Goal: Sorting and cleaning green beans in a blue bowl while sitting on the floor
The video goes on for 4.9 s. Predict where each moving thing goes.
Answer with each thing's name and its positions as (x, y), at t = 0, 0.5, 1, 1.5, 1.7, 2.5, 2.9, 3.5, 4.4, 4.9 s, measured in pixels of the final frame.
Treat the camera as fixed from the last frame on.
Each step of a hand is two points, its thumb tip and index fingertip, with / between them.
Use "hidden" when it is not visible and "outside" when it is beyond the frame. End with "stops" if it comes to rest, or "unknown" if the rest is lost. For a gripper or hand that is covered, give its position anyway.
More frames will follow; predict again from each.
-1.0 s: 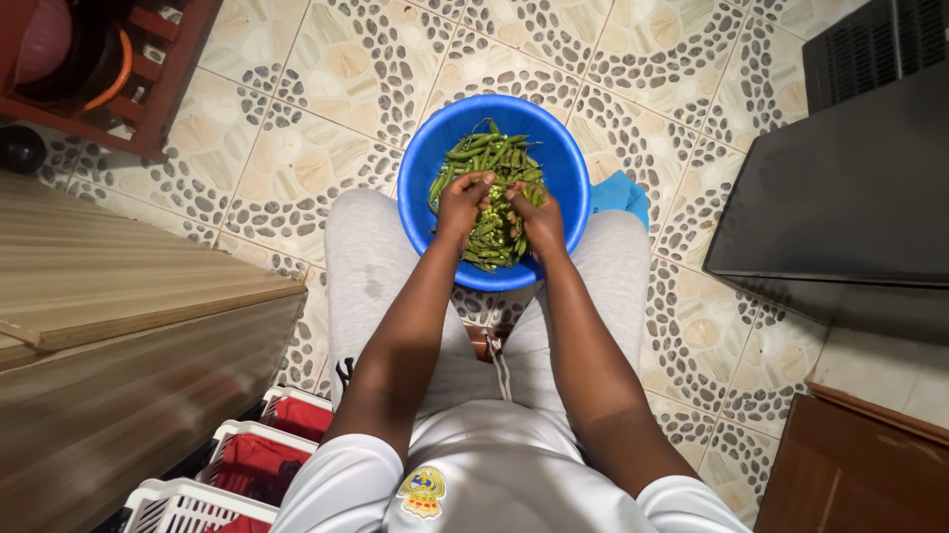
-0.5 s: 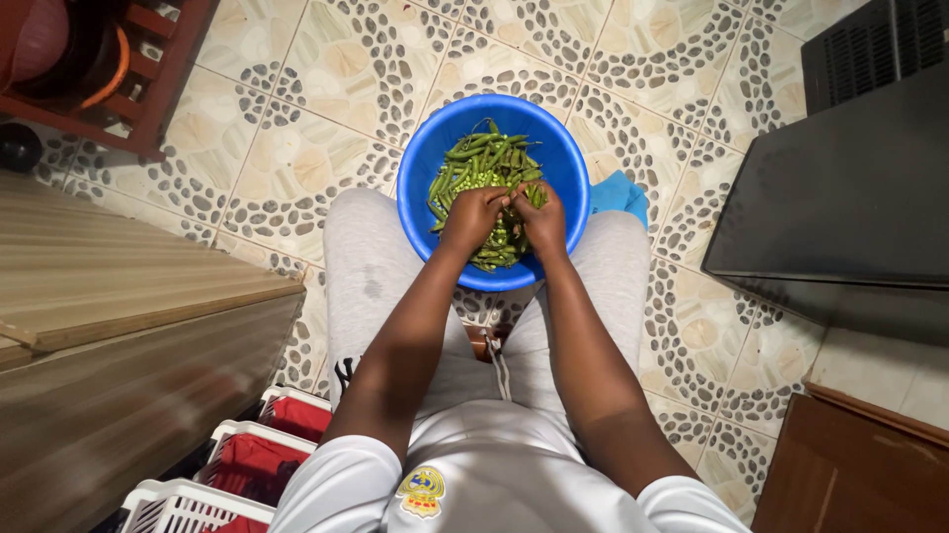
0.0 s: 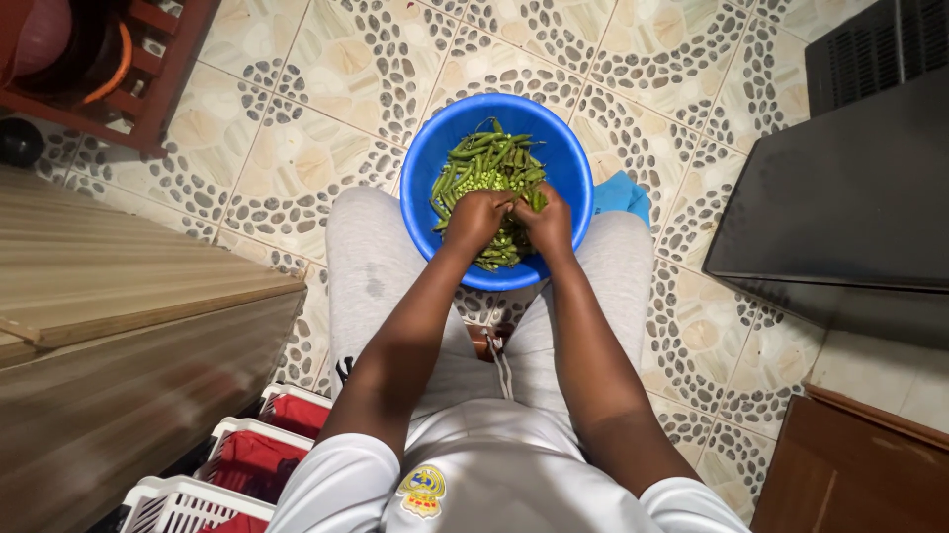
handful of green pods: (534, 200) (531, 200) (530, 199) (536, 197) (549, 194) (560, 204) (542, 219) (527, 219) (523, 205) (529, 203)
left hand: (513, 204)/(518, 192) (510, 203)/(510, 198) (505, 186)/(505, 185) (513, 205)/(513, 192) (501, 202)/(510, 194) (491, 222)/(491, 217) (494, 202)/(495, 196) (509, 204)/(510, 199) (502, 195)/(500, 191) (507, 196)/(504, 186)
right hand: (511, 200)/(525, 191) (525, 197)/(525, 195) (516, 198)/(517, 197) (519, 187)/(524, 191) (537, 177)/(541, 183) (557, 172)/(556, 177) (540, 189)/(539, 195) (516, 195)/(522, 209) (507, 189)/(513, 201) (510, 184)/(517, 188)

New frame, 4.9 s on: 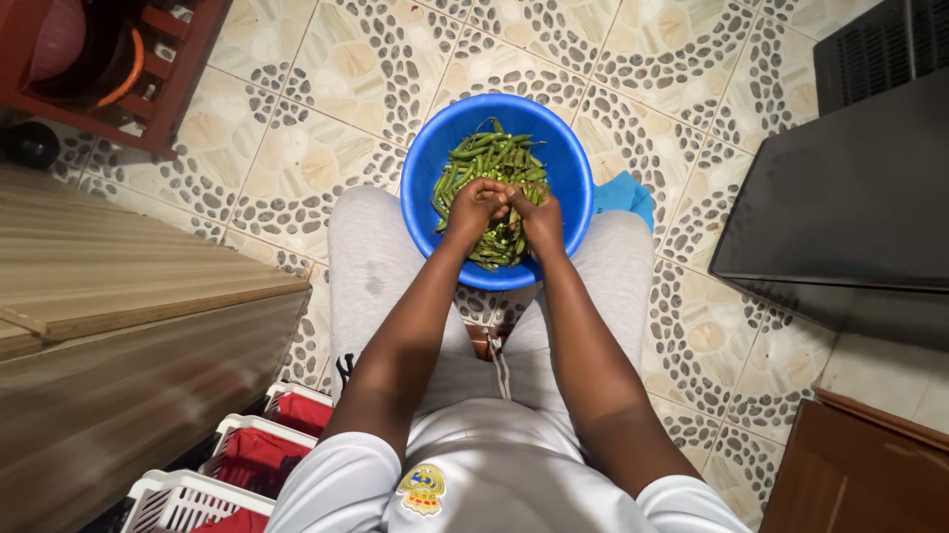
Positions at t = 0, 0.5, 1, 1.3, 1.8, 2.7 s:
left hand: (506, 195)/(503, 186) (460, 202)/(456, 199) (487, 176)/(483, 169) (502, 186)/(495, 180) (508, 189)/(499, 187) (496, 178)/(494, 169)
right hand: (507, 183)/(514, 187) (520, 185)/(521, 179) (507, 191)/(509, 178) (490, 206)/(494, 199) (491, 208)/(492, 215) (506, 191)/(504, 186)

